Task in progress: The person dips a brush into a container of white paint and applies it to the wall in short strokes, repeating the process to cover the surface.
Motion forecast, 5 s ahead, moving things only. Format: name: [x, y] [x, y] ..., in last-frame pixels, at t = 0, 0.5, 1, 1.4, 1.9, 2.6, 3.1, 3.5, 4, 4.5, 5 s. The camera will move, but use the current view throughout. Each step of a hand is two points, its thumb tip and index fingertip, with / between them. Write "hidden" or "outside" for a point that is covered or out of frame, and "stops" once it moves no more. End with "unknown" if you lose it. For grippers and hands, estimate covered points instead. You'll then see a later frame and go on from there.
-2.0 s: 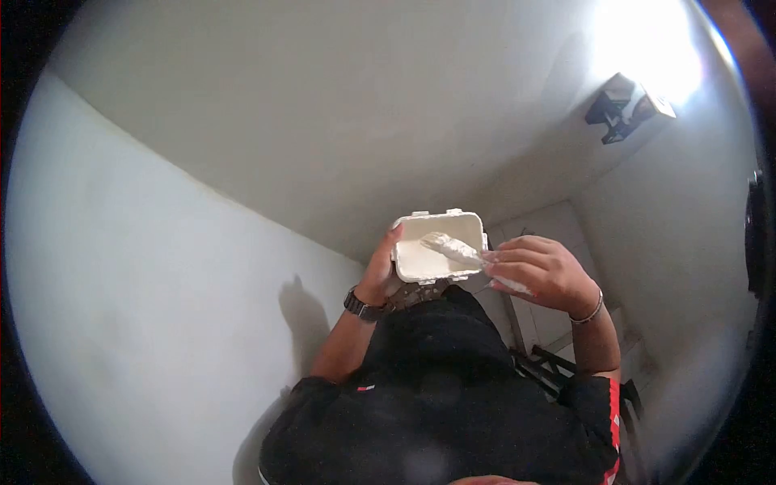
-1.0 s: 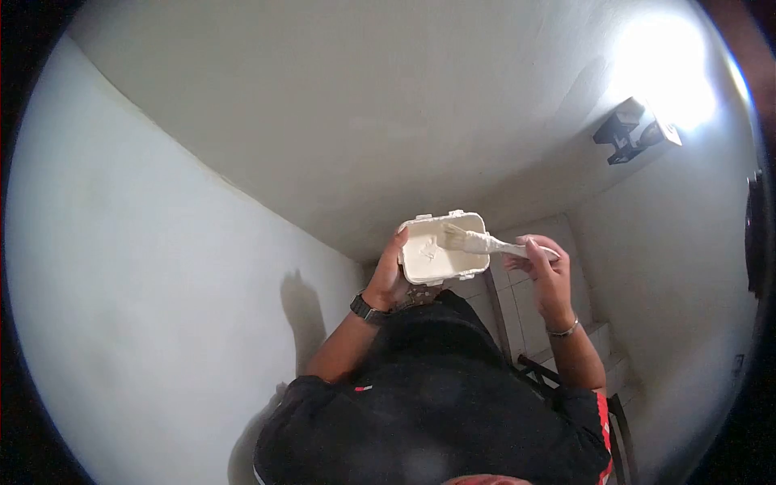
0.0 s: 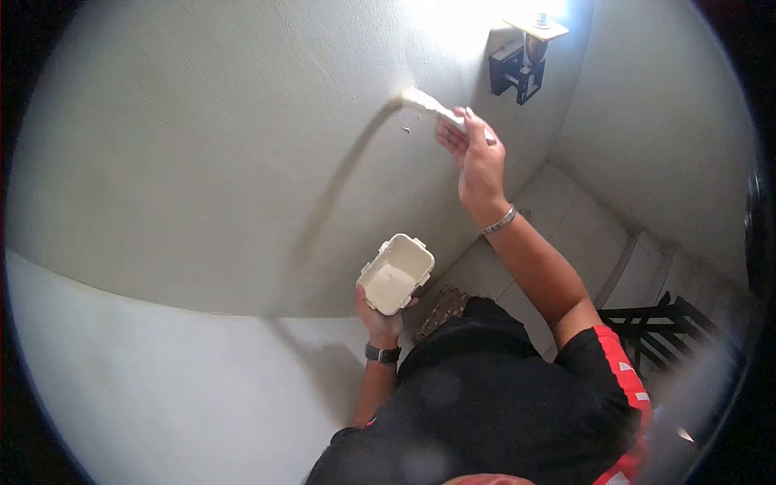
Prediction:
white paintbrush: [444, 113] [449, 159] [437, 79] [451, 167] [433, 63] [444, 137] [449, 162] [436, 95] [454, 172] [421, 105] [429, 129]
right hand: [475, 117]/[459, 114] [473, 162]/[464, 161] [475, 87]/[455, 85] [474, 167]/[465, 167] [475, 74]/[457, 73] [467, 136]/[456, 136] [472, 164]/[464, 164] [474, 103]/[457, 104] [474, 170]/[467, 170] [452, 113]/[440, 112] [453, 128]/[438, 128]

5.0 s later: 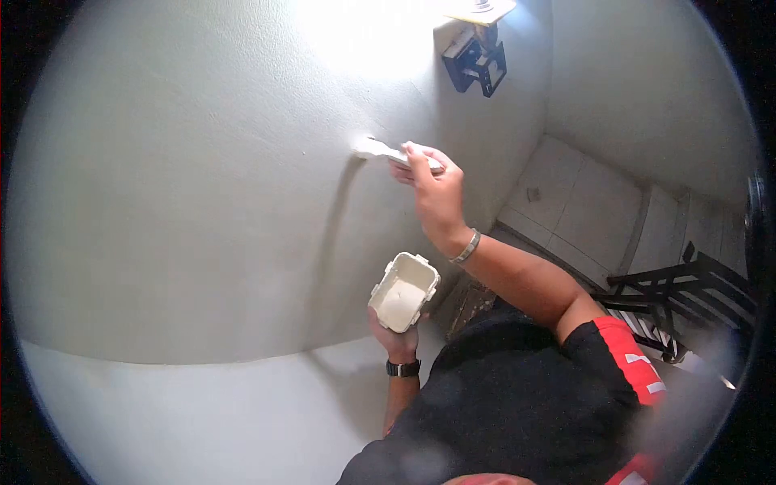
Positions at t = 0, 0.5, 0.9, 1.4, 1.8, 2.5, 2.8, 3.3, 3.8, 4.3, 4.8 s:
white plastic paint container: [404, 292] [398, 296] [401, 295] [373, 299] [380, 298] [383, 294] [382, 293] [386, 291] [391, 293] stops
white paintbrush: [395, 155] [430, 203] [409, 182] [368, 303] [378, 311] [431, 278] [445, 259] [393, 153] [456, 214] [391, 154] [442, 199]
left hand: [368, 307]/[388, 284] [363, 314]/[380, 290] [367, 310]/[384, 288] [340, 303]/[359, 285] [344, 299]/[364, 282] [348, 298]/[369, 282] [346, 300]/[369, 282] [346, 300]/[372, 281] [349, 298]/[379, 281] stops
right hand: [417, 149]/[405, 151] [453, 207]/[446, 204] [439, 185]/[427, 183] [398, 311]/[381, 300] [407, 319]/[390, 315] [466, 270]/[457, 274] [482, 268]/[471, 265] [438, 166]/[424, 157] [477, 220]/[472, 214] [429, 169]/[422, 159] [460, 201]/[457, 199]

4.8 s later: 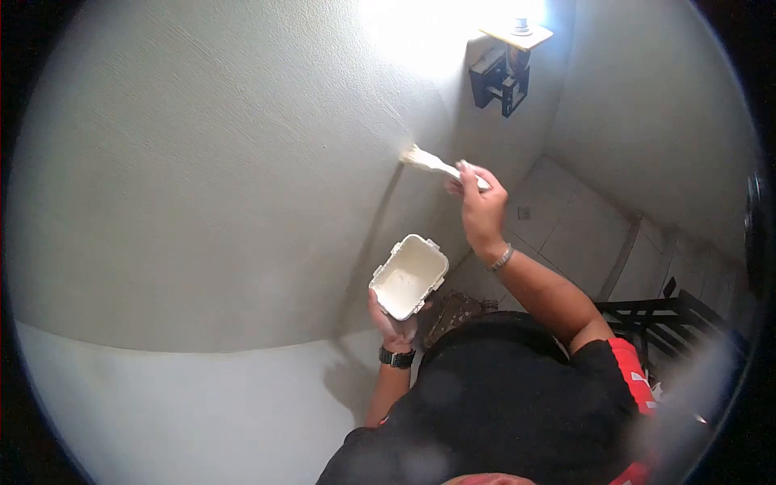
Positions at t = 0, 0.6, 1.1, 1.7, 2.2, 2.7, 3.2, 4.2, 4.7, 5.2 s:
white plastic paint container: [409, 276] [387, 263] [392, 261] [400, 260] [407, 274] [407, 276] stops
white paintbrush: [445, 167] [410, 159] [386, 73] [444, 143] [413, 90] [426, 99] [436, 123] [439, 161] [368, 102] [504, 226]
left hand: [366, 290]/[391, 267] [346, 276]/[371, 253] [350, 274]/[374, 251] [359, 275]/[381, 252] [362, 286]/[384, 260] [364, 292]/[387, 265] [362, 294]/[386, 267] stops
right hand: [466, 164]/[458, 165] [431, 159]/[429, 160] [417, 68]/[408, 72] [458, 137]/[455, 139] [451, 90]/[439, 90] [447, 94]/[441, 99] [459, 121]/[454, 123] [452, 151]/[446, 156] [406, 97]/[394, 99] [514, 225]/[512, 226]

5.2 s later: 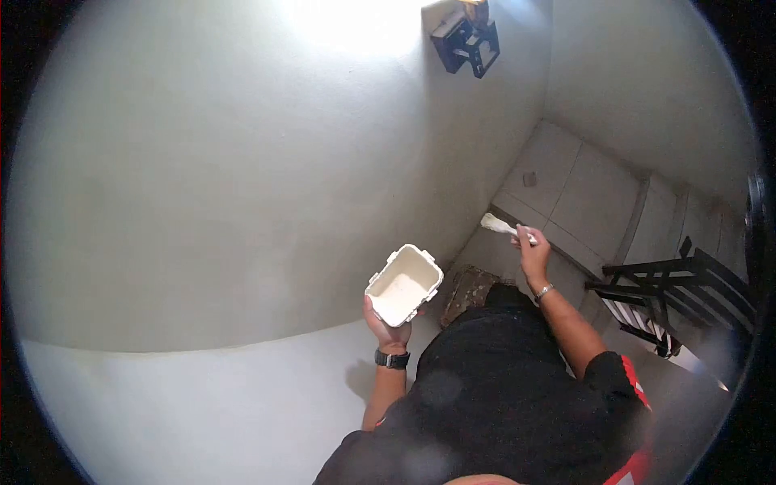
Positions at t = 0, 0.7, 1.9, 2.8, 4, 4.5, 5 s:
white plastic paint container: [404, 285] [404, 284] [364, 298] [400, 282] [406, 277] [431, 291] [400, 298]
white paintbrush: [509, 229] [503, 229] [334, 239] [402, 293] [442, 259] [489, 286] [466, 292]
left hand: [365, 297]/[388, 274] [367, 293]/[388, 272] [341, 297]/[361, 277] [364, 281]/[383, 267] [374, 285]/[391, 266] [395, 300]/[415, 277] [366, 308]/[389, 282]
right hand: [520, 228]/[518, 229] [524, 247]/[526, 233] [377, 279]/[374, 259] [431, 301]/[421, 298] [467, 247]/[464, 245] [521, 289]/[511, 286] [490, 307]/[482, 296]

